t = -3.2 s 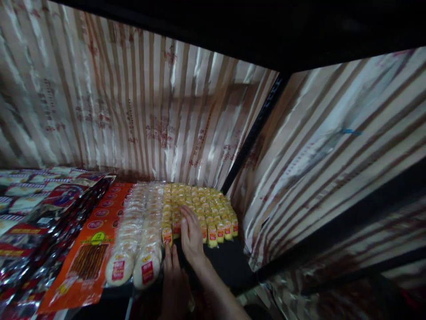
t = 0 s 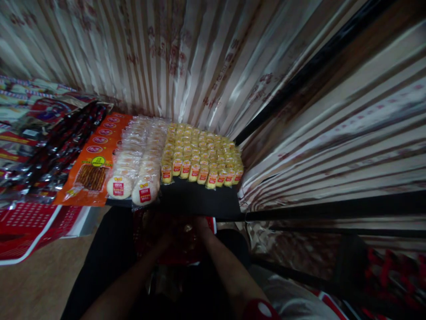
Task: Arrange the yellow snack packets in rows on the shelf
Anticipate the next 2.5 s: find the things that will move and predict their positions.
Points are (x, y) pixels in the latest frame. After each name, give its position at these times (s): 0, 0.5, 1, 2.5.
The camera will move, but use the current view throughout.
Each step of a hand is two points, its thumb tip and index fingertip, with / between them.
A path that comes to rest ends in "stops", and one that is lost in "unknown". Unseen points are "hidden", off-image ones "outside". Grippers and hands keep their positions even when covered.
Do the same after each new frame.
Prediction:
yellow snack packet: hidden (179, 225) (178, 229) (177, 173)

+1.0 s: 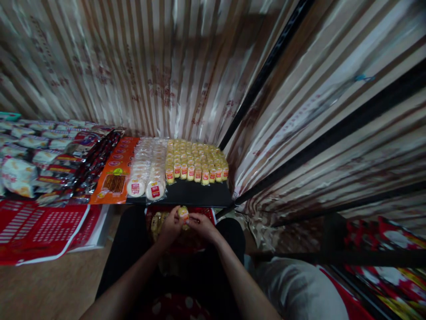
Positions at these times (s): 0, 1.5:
yellow snack packet: (183, 215) (178, 175)
left hand: (181, 218)/(181, 208) (178, 186)/(177, 179)
right hand: (186, 222)/(183, 219) (180, 180)/(181, 176)

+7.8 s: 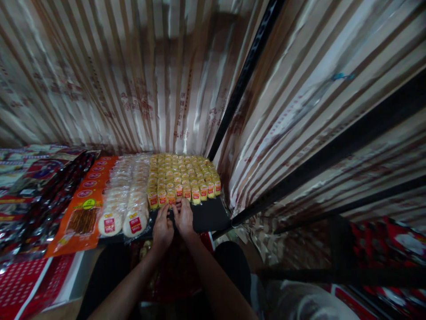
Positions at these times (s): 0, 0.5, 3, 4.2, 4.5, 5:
yellow snack packet: hidden hidden hidden (180, 241) (184, 232) (187, 227)
left hand: (167, 220)/(170, 205) (169, 219)/(174, 204) (172, 259)/(174, 259) (176, 242)/(172, 223) (178, 237)/(176, 223) (181, 224)/(178, 217)
right hand: (176, 205)/(176, 203) (177, 206)/(174, 200) (179, 255)/(178, 247) (188, 251)/(188, 239) (190, 244)/(192, 232) (191, 234)/(192, 226)

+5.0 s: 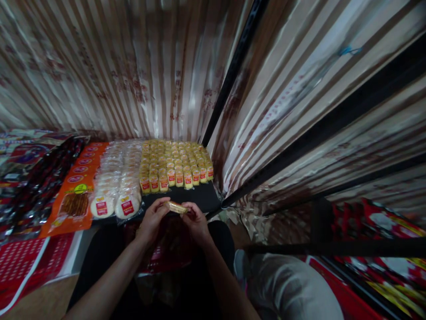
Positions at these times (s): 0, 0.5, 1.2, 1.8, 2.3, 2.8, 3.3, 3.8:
yellow snack packet: (177, 208) (174, 204) (179, 192) (173, 183) stops
left hand: (171, 205)/(169, 199) (170, 201)/(168, 193) (167, 196)/(169, 185) (165, 199)/(170, 186) (164, 200)/(170, 188) (171, 195)/(175, 187) (173, 197)/(175, 187) (174, 197)/(175, 186)
right hand: (181, 215)/(183, 208) (181, 215)/(180, 208) (178, 193)/(180, 187) (174, 187)/(178, 186) (175, 189)/(172, 184) (177, 188)/(174, 185) (178, 190)/(177, 179) (179, 190)/(178, 181)

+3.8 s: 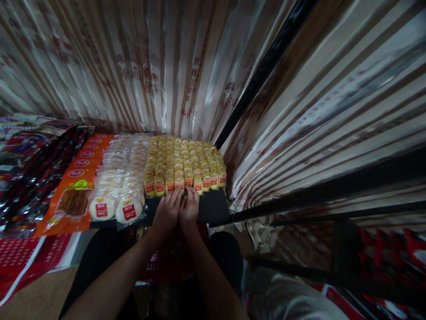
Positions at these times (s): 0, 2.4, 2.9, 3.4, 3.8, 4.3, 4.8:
yellow snack packet: hidden hidden hidden (179, 234) (185, 220) (193, 208) (196, 194)
left hand: (181, 204)/(183, 191) (172, 241)/(176, 236) (169, 246)/(170, 240) (171, 239)/(169, 234) (180, 226)/(173, 220) (189, 216)/(188, 211) (180, 204)/(189, 194)
right hand: (187, 196)/(186, 185) (178, 239)/(178, 237) (180, 246)/(178, 241) (182, 227)/(184, 216) (187, 221)/(195, 203) (191, 212)/(197, 202) (197, 200)/(201, 193)

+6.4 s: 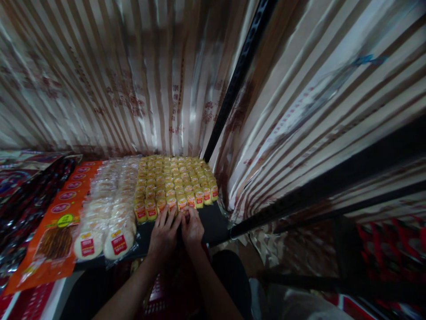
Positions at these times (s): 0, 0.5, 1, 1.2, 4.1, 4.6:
right hand: (184, 214)/(182, 212) (193, 215)/(190, 204) (194, 218)/(188, 206) (194, 218)/(189, 204) (171, 260)/(173, 270) (174, 273)/(172, 270)

